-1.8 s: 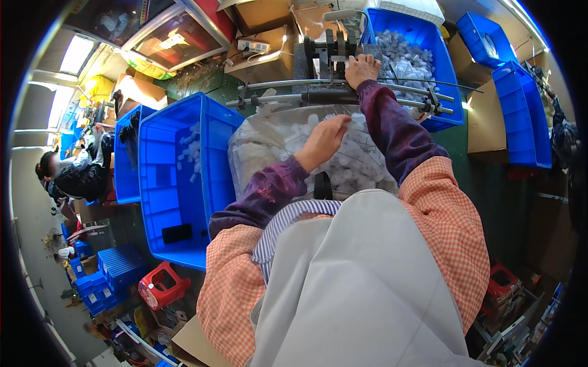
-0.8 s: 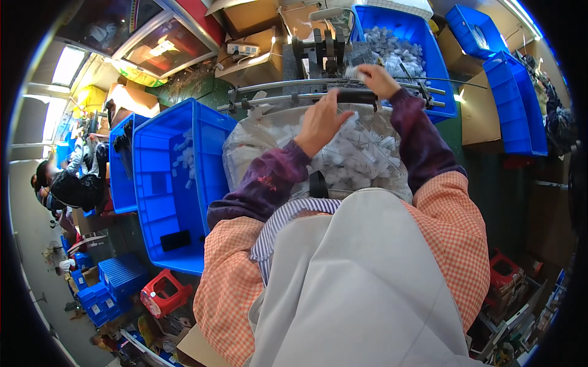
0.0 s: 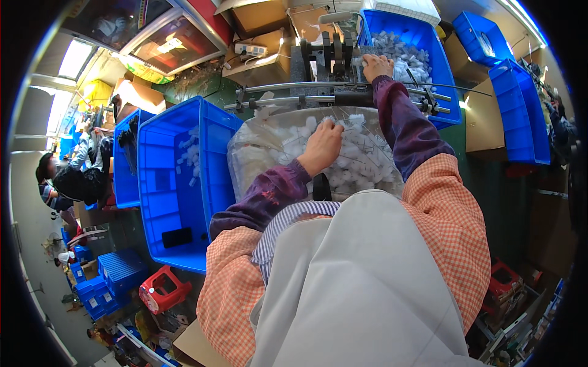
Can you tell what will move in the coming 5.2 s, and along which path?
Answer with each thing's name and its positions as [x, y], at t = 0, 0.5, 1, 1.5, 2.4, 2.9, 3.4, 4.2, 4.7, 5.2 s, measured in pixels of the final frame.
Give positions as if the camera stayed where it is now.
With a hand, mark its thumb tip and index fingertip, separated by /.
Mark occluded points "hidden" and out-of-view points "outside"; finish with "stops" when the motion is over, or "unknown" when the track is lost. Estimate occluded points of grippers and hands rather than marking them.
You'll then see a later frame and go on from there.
small white wire-stem brush: [342, 126] [352, 122] [357, 118] [356, 90] [356, 63] [358, 62] [344, 62] hidden hidden hidden
small white wire-stem brush: hidden hidden hidden hidden hidden [354, 131] [358, 130] [357, 107] [358, 62] [357, 63]
sliding machine carriage with black sleeve: [356, 98] [335, 98] [358, 99] [358, 99] [358, 99] [357, 99] [327, 98] [357, 99] stops
left hand: [339, 138]/[342, 130] [344, 134]/[348, 123] [345, 121]/[346, 115] [356, 102]/[355, 95] [344, 151]/[342, 147] [348, 143]/[347, 139] [349, 139]/[354, 130] [353, 108]/[354, 102] [353, 162]/[352, 149] [347, 160]/[349, 151]
right hand: [365, 63]/[366, 59] [349, 67]/[353, 64] [371, 66]/[372, 64] [365, 97]/[357, 90] [361, 64]/[362, 62] [365, 64]/[367, 60] [346, 67]/[351, 64] [384, 71]/[379, 62] [365, 64]/[364, 61] [361, 63]/[361, 60]

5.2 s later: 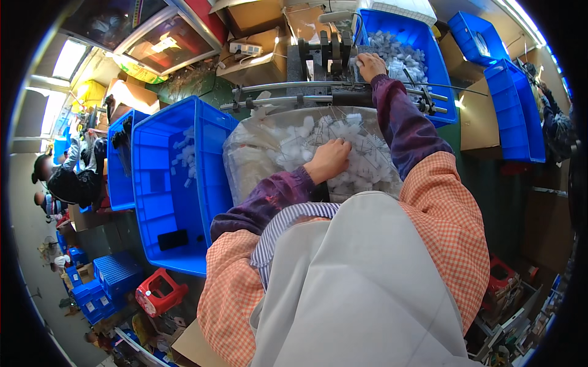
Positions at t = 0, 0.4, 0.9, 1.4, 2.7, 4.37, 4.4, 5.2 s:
small white wire-stem brush: hidden hidden [343, 133] [341, 126] [352, 62] [401, 48] [401, 49] hidden
small white wire-stem brush: hidden hidden hidden hidden hidden [343, 117] [344, 116] [353, 62]
sliding machine carriage with black sleeve: [354, 98] [354, 98] [353, 98] [329, 98] [355, 98] stops
left hand: [344, 160]/[346, 151] [342, 156]/[341, 151] [337, 142]/[336, 137] [336, 128]/[333, 126] [335, 157]/[337, 150] [336, 115]/[336, 111] [338, 112]/[338, 108] [356, 120]/[360, 111]
right hand: [357, 62]/[357, 59] [356, 61]/[357, 59] [363, 68]/[368, 65] [346, 67]/[348, 62] [358, 63]/[358, 60] [388, 59]/[391, 55] [389, 59]/[394, 54] [358, 63]/[357, 60]

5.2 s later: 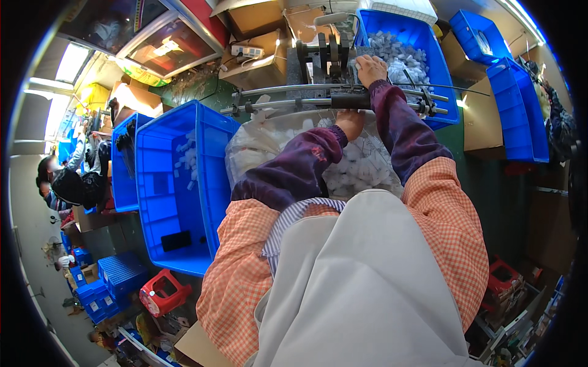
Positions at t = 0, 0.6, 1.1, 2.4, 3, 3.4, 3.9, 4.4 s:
small white wire-stem brush: [353, 63] [354, 63] [341, 63] hidden hidden hidden hidden hidden
small white wire-stem brush: hidden [364, 123] [350, 126] [356, 63] [354, 63] [346, 62] [350, 64] hidden
small white wire-stem brush: hidden hidden hidden hidden [355, 133] [365, 136] [341, 121] [355, 110]
sliding machine carriage with black sleeve: [354, 101] [352, 101] [325, 101] [354, 101] [354, 101] [342, 101] [346, 100] [355, 101]
left hand: [357, 122]/[361, 113] [356, 131]/[360, 129] [354, 122]/[354, 117] [340, 139]/[347, 134] [353, 146]/[350, 142] [359, 143]/[359, 140] [337, 122]/[341, 116] [352, 113]/[352, 103]
right hand: [358, 65]/[358, 61] [362, 65]/[365, 63] [344, 69]/[348, 64] [364, 66]/[364, 63] [359, 64]/[361, 61] [353, 69]/[358, 65] [359, 68]/[362, 65] [379, 76]/[375, 66]

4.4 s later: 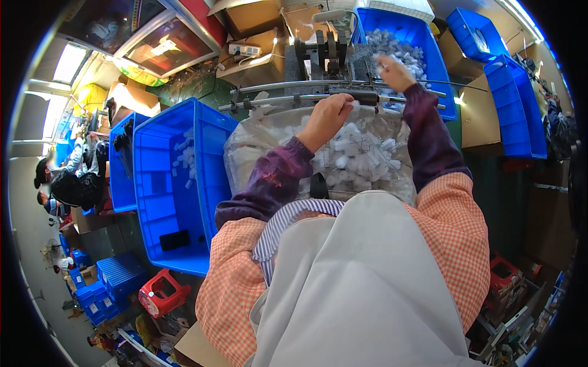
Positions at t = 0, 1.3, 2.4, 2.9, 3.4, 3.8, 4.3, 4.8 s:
small white wire-stem brush: [354, 106] [354, 60] [395, 44] hidden hidden hidden hidden hidden
small white wire-stem brush: hidden [349, 127] [351, 111] [361, 62] [350, 60] [354, 60] [340, 59] [368, 54]
small white wire-stem brush: hidden hidden hidden hidden [357, 126] [352, 115] [349, 114] [355, 109]
sliding machine carriage with black sleeve: [354, 96] [352, 97] [353, 97] [353, 97] [353, 97] [352, 97] [328, 97] [355, 97]
left hand: [351, 108]/[351, 98] [337, 133]/[344, 124] [347, 111]/[348, 105] [355, 124]/[359, 112] [348, 136]/[356, 131] [346, 126]/[352, 121] [346, 121]/[346, 117] [351, 108]/[351, 102]
right hand: [378, 72]/[374, 62] [362, 64]/[365, 60] [391, 53]/[395, 49] [363, 65]/[361, 61] [355, 61]/[354, 58] [362, 65]/[366, 61] [343, 64]/[346, 61] [381, 59]/[380, 56]

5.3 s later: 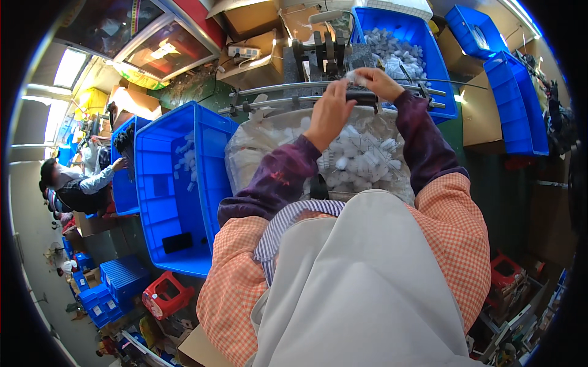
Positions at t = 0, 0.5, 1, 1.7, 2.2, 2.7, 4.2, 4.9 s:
small white wire-stem brush: [354, 77] [347, 60] [349, 60] [343, 60] hidden hidden hidden hidden
small white wire-stem brush: hidden hidden [357, 135] [347, 124] [355, 102] [349, 60] [347, 59] [336, 60]
sliding machine carriage with black sleeve: [355, 97] [355, 97] [349, 97] [341, 97] [351, 98] [351, 98] [348, 97] [323, 98]
left hand: [353, 99]/[350, 92] [358, 136]/[352, 134] [355, 144]/[353, 137] [340, 124]/[342, 122] [351, 103]/[352, 99] [376, 147]/[374, 135] [354, 133]/[356, 127] [342, 125]/[345, 116]
right hand: [355, 80]/[350, 76] [352, 62]/[352, 59] [358, 65]/[363, 61] [353, 65]/[356, 61] [378, 71]/[372, 61] [354, 62]/[354, 59] [354, 61]/[354, 56] [339, 66]/[342, 63]

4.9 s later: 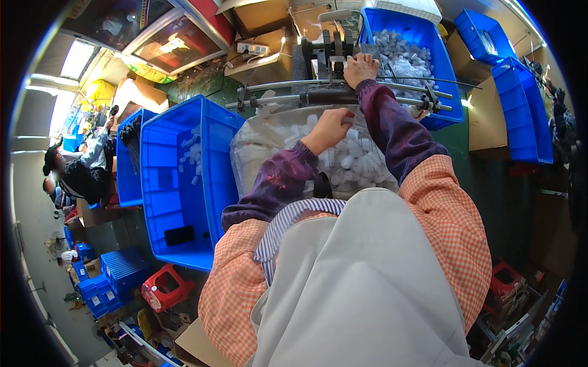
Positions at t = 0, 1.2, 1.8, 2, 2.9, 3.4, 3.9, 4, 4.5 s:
small white wire-stem brush: [351, 120] [360, 59] [357, 59] [359, 60] [357, 60] hidden hidden hidden hidden
small white wire-stem brush: hidden hidden hidden [353, 127] [344, 113] [360, 104] [359, 59] stops
sliding machine carriage with black sleeve: [331, 96] [358, 97] [358, 97] [358, 96] [354, 96] [359, 97] stops
left hand: [349, 123]/[352, 115] [378, 170]/[386, 150] [363, 147]/[352, 129] [358, 141]/[348, 126] [344, 113]/[344, 112] [352, 99]/[354, 96] [352, 142]/[350, 130] [349, 141]/[348, 132] [349, 134]/[349, 128]
right hand: [348, 65]/[351, 63] [365, 61]/[364, 59] [361, 61]/[362, 56] [367, 62]/[370, 59] [366, 65]/[369, 61] [382, 70]/[380, 64] [364, 63]/[365, 61] [363, 63]/[363, 60] [361, 61]/[360, 58]

